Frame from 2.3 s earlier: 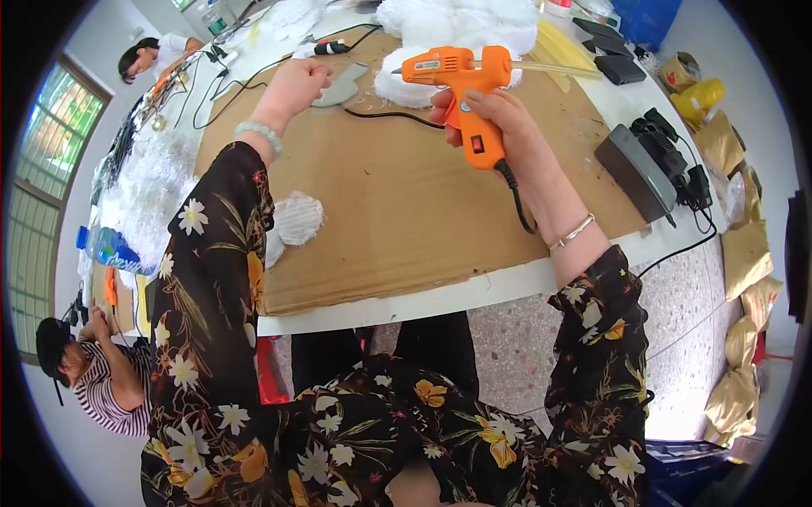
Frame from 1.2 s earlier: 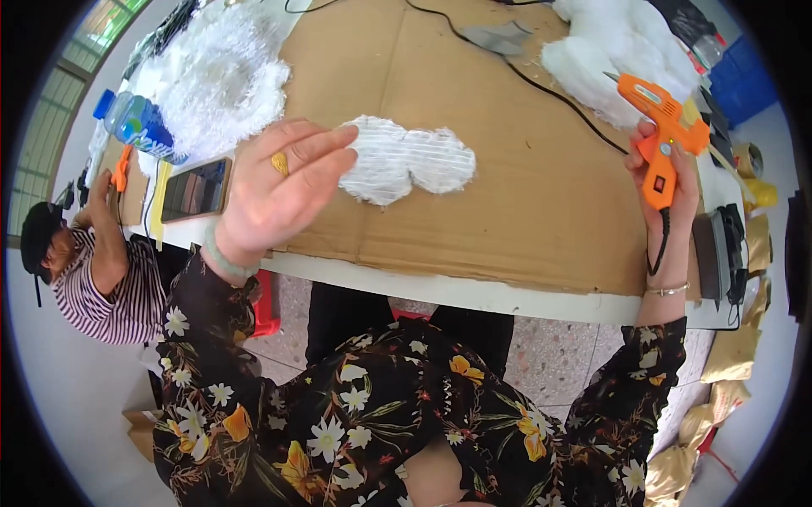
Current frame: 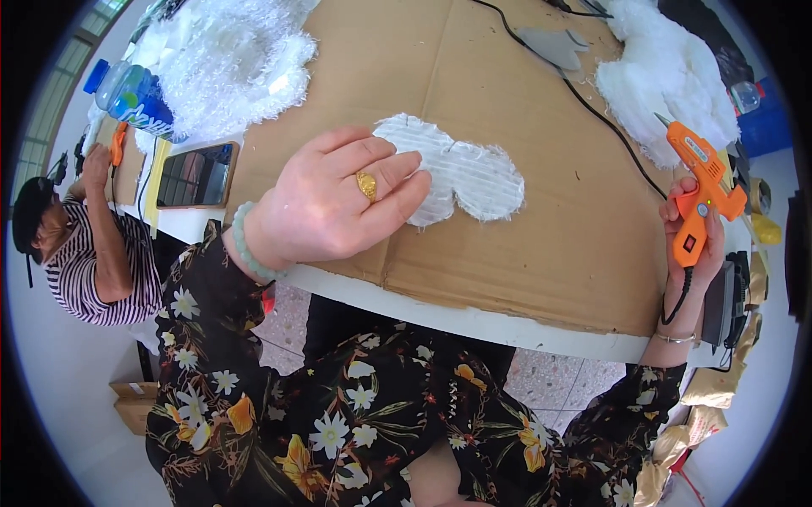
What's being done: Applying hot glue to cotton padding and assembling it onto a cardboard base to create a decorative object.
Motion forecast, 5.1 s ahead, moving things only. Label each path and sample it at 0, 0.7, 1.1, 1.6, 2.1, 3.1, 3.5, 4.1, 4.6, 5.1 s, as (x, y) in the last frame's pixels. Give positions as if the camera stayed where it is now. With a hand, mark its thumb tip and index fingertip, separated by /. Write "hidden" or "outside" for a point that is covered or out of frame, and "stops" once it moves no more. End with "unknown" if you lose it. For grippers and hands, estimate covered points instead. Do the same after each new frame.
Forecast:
orange hot glue gun: (705, 184) (707, 185) (695, 177) (590, 209) (582, 207) (544, 215) (544, 215) (544, 215) (544, 215) (561, 208)
left hand: (387, 192)/(415, 174) (388, 201)/(410, 184) (386, 198)/(411, 178) (382, 200)/(405, 180) (389, 200)/(401, 186) (385, 183)/(400, 175) (351, 123)/(371, 106) (386, 294)/(396, 240) stops
right hand: (715, 207)/(691, 175) (717, 213)/(692, 179) (704, 218)/(684, 176) (612, 244)/(615, 201) (613, 251)/(613, 200) (629, 135)/(615, 123) (579, 225)/(559, 200) (476, 198)/(426, 180) (475, 197)/(431, 183) (512, 180)/(456, 131)

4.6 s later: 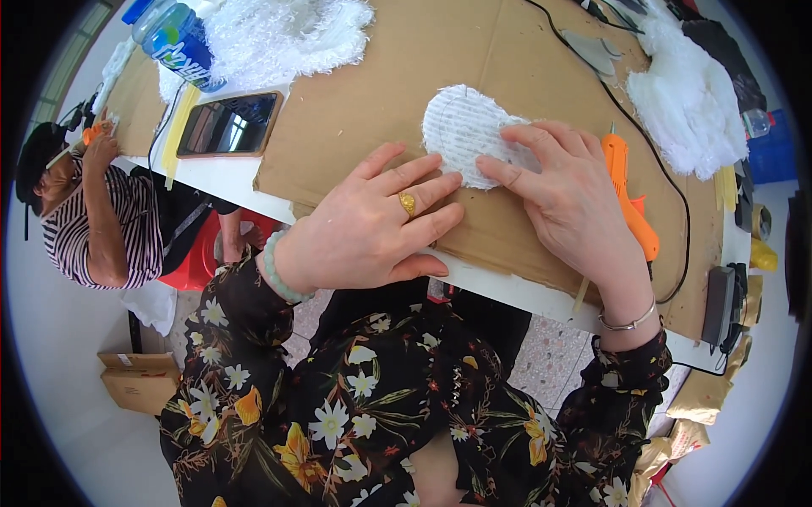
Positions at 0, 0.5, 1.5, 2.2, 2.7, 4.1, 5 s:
orange hot glue gun: (625, 198) (619, 197) (610, 196) (657, 169) (611, 155) (598, 152) (596, 147)
left hand: (431, 269)/(453, 209) (427, 271)/(454, 214) (448, 198)/(462, 157) (444, 184)/(461, 143) (450, 110)/(459, 84) (447, 121)/(467, 87) (449, 121)/(470, 87)
right hand: (532, 182)/(493, 162) (572, 170)/(534, 117) (630, 242)/(637, 198) (663, 215)/(626, 177) (611, 200)/(583, 156) (596, 191)/(575, 164) (595, 189)/(574, 154)

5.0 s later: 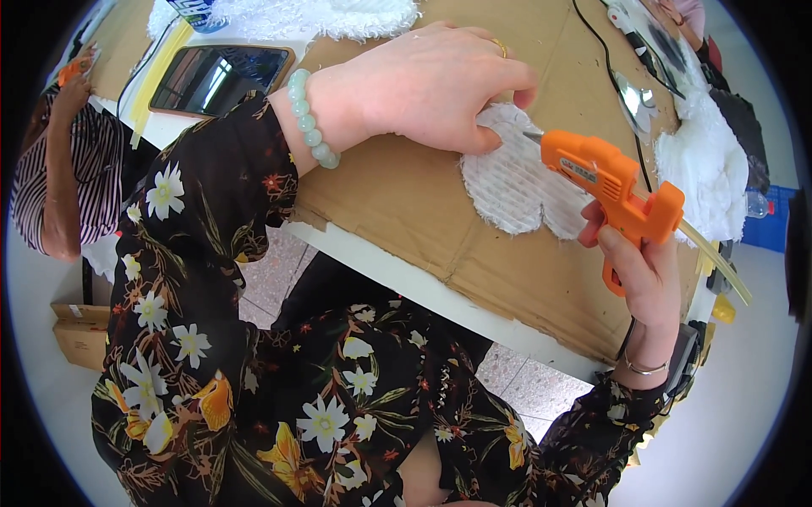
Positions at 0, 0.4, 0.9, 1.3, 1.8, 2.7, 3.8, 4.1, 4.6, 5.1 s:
orange hot glue gun: (617, 194) (614, 195) (610, 188) (606, 189) (618, 209) (617, 208) (621, 223) (624, 226) (626, 238) (666, 247)
left hand: (481, 126)/(513, 97) (481, 127)/(514, 98) (507, 131)/(528, 108) (475, 248)/(479, 210) (474, 250)/(483, 211) (474, 250)/(480, 213) (473, 249)/(479, 212) (478, 247)/(482, 212) (468, 246)/(492, 210) (477, 247)/(489, 210)
right hand: (607, 237)/(595, 196) (606, 238)/(595, 193) (603, 231)/(594, 184) (600, 234)/(588, 190) (615, 253)/(602, 213) (610, 248)/(603, 214) (617, 265)/(610, 231) (617, 268)/(613, 230) (619, 280)/(615, 239) (652, 294)/(658, 234)

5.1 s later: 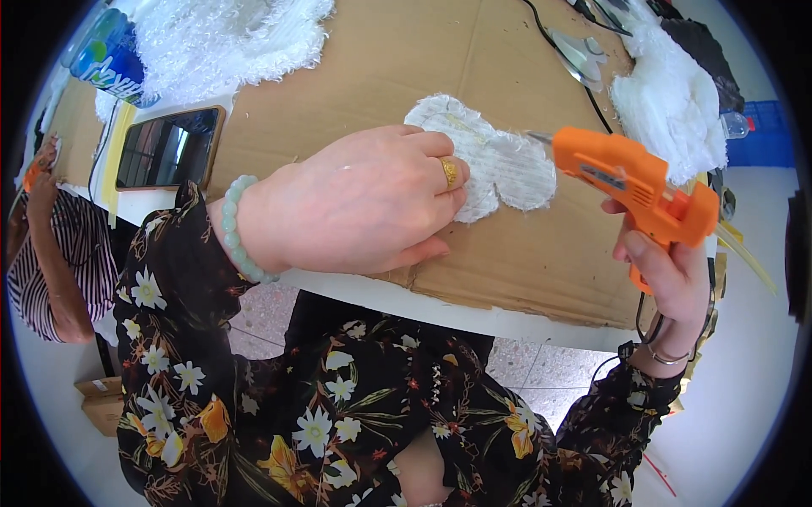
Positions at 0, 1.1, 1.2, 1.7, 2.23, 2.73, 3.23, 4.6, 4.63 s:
orange hot glue gun: (638, 190) (602, 200) (632, 202) (584, 143) (574, 137) (570, 140) stops
white two-lobed plush fabric piece: (483, 160) (483, 160) (483, 160) (483, 160) (443, 151) (450, 162) (458, 165) stops
left hand: (429, 239)/(432, 200) (430, 241)/(433, 202) (427, 240)/(433, 202) (427, 232)/(440, 198) (455, 93)/(445, 85) (444, 130)/(441, 121) (425, 202)/(463, 155) (426, 167)/(434, 112) (428, 171)/(435, 118)
right hand: (635, 244)/(627, 178) (608, 250)/(590, 207) (633, 247)/(630, 201) (591, 158)/(545, 130) (577, 150)/(532, 122) stops

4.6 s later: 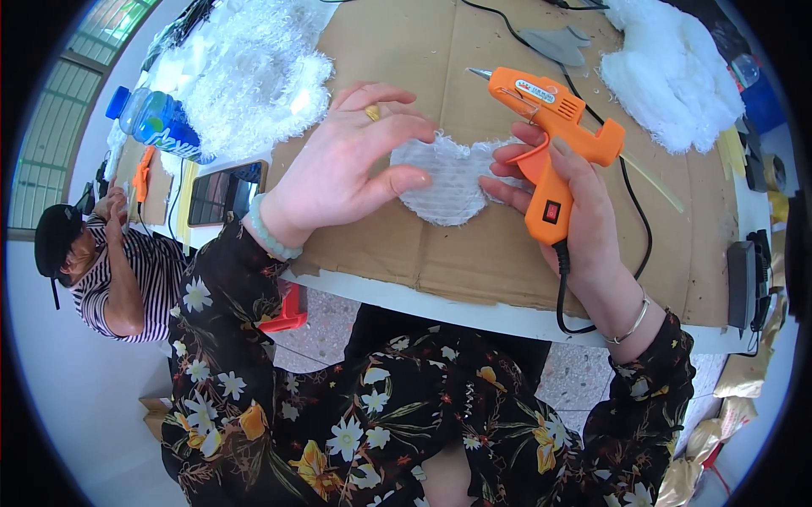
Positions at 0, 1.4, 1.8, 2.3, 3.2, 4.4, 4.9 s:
orange hot glue gun: (557, 129) (581, 191) (579, 186) (588, 187) (613, 194) (630, 199) (673, 154)
white two-lobed plush fabric piece: (459, 177) (459, 177) (459, 177) (459, 177) (459, 177) (459, 177) (482, 167)
left hand: (429, 188)/(427, 139) (478, 126)/(490, 117) (478, 124)/(490, 119) (473, 125)/(488, 120) (474, 126)/(488, 123) (476, 159)/(485, 155) (462, 209)/(484, 199)
right hand: (562, 138)/(521, 126) (573, 229)/(566, 196) (567, 225)/(565, 192) (582, 225)/(575, 190) (609, 228)/(603, 194) (624, 230)/(618, 203) (687, 159)/(650, 161)

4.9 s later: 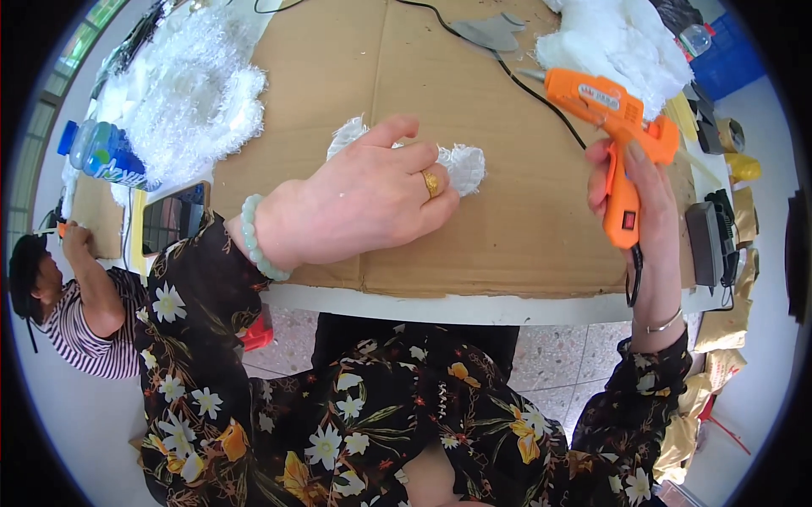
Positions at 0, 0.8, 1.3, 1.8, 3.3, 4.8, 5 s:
orange hot glue gun: (619, 129) (594, 109) (611, 102) (681, 124) (633, 109) (613, 103) (617, 111)
white two-lobed plush fabric piece: (425, 161) (416, 157) (418, 157) (408, 182) stops
left hand: (409, 204)/(430, 192) (398, 162)/(441, 128) (388, 163)/(443, 142) (371, 112)/(401, 73) (412, 213)/(410, 198) (378, 202)/(421, 160) (354, 155)/(395, 135)
right hand: (634, 132)/(596, 138) (603, 108)/(570, 102) (622, 100)/(585, 95) (696, 133)/(663, 94) (647, 120)/(600, 101) (633, 120)/(588, 105) (634, 122)/(591, 108)

